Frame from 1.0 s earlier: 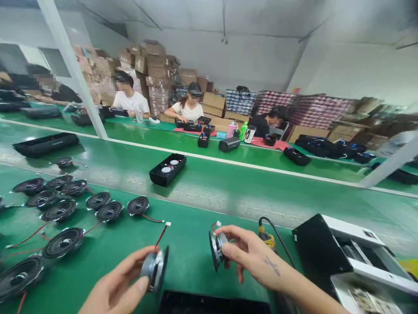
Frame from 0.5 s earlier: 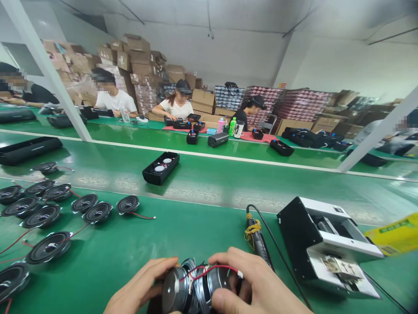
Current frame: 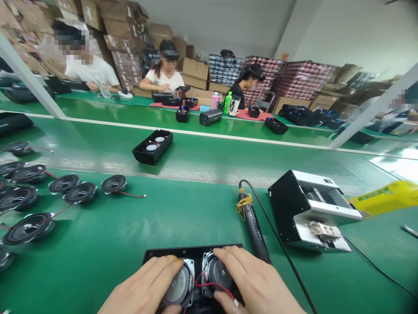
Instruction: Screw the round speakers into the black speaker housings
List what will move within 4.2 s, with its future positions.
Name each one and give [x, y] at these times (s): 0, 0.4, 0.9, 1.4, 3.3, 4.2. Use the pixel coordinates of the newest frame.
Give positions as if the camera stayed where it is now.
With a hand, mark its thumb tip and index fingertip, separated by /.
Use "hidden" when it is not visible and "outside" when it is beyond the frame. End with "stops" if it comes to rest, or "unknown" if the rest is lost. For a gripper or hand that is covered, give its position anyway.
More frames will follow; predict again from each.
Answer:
round speaker with red wire: [169, 267] [182, 278] [181, 277] [181, 277] [181, 277] hidden
round speaker with red wire: [218, 274] [214, 276] [215, 281] [220, 284] [217, 284] [215, 278]
black electric screwdriver with yellow cord: [253, 229] [253, 229] [253, 229] [253, 229] [253, 229] [250, 219]
right hand: [227, 291]/[212, 255] [218, 290]/[209, 259] [221, 294]/[209, 261] [224, 287]/[209, 264] [218, 290]/[208, 264] [247, 228]/[254, 211]

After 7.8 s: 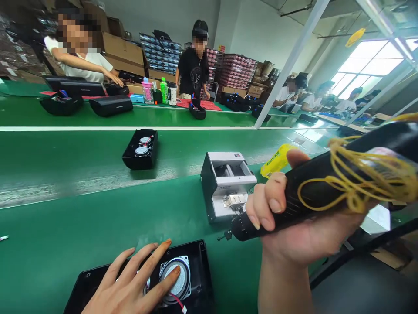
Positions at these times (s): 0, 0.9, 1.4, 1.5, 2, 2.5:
black electric screwdriver with yellow cord: [320, 188] [217, 194] [212, 201] [211, 202] [198, 213] [191, 218]
left hand: [158, 310]/[175, 273] outside/[180, 272] stops
right hand: [399, 186]/[295, 154] [238, 192]/[198, 181] [231, 191]/[196, 211] [232, 194]/[195, 210] [220, 220]/[168, 211] [212, 225]/[173, 199]

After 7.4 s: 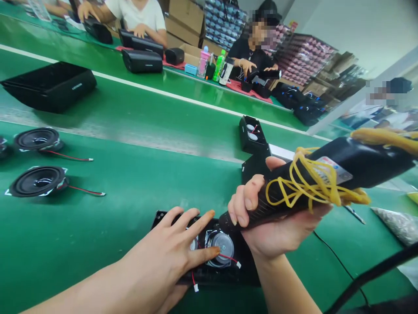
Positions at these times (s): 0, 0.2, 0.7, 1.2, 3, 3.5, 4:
black electric screwdriver with yellow cord: [307, 183] [302, 184] [288, 183] [291, 201] outside outside outside
right hand: [350, 199]/[272, 162] [337, 198]/[266, 163] [335, 202]/[255, 165] [330, 231]/[245, 187] outside/[409, 183] outside/[413, 176] unknown

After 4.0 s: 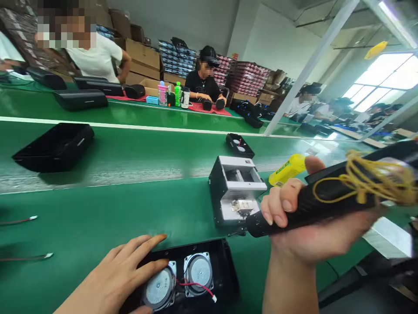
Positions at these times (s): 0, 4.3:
black electric screwdriver with yellow cord: [327, 194] [308, 185]
right hand: [405, 199]/[310, 159] [384, 183]/[288, 153]

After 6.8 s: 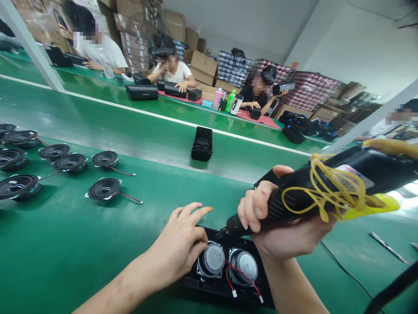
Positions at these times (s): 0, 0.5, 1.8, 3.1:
black electric screwdriver with yellow cord: [307, 194] [309, 198] [312, 199] [257, 188]
left hand: [201, 240]/[203, 248] [198, 227]/[198, 235] [210, 243]/[212, 251] [210, 271]/[207, 237]
right hand: [357, 197]/[278, 171] [366, 199]/[286, 171] [357, 209]/[277, 180] [277, 194]/[227, 181]

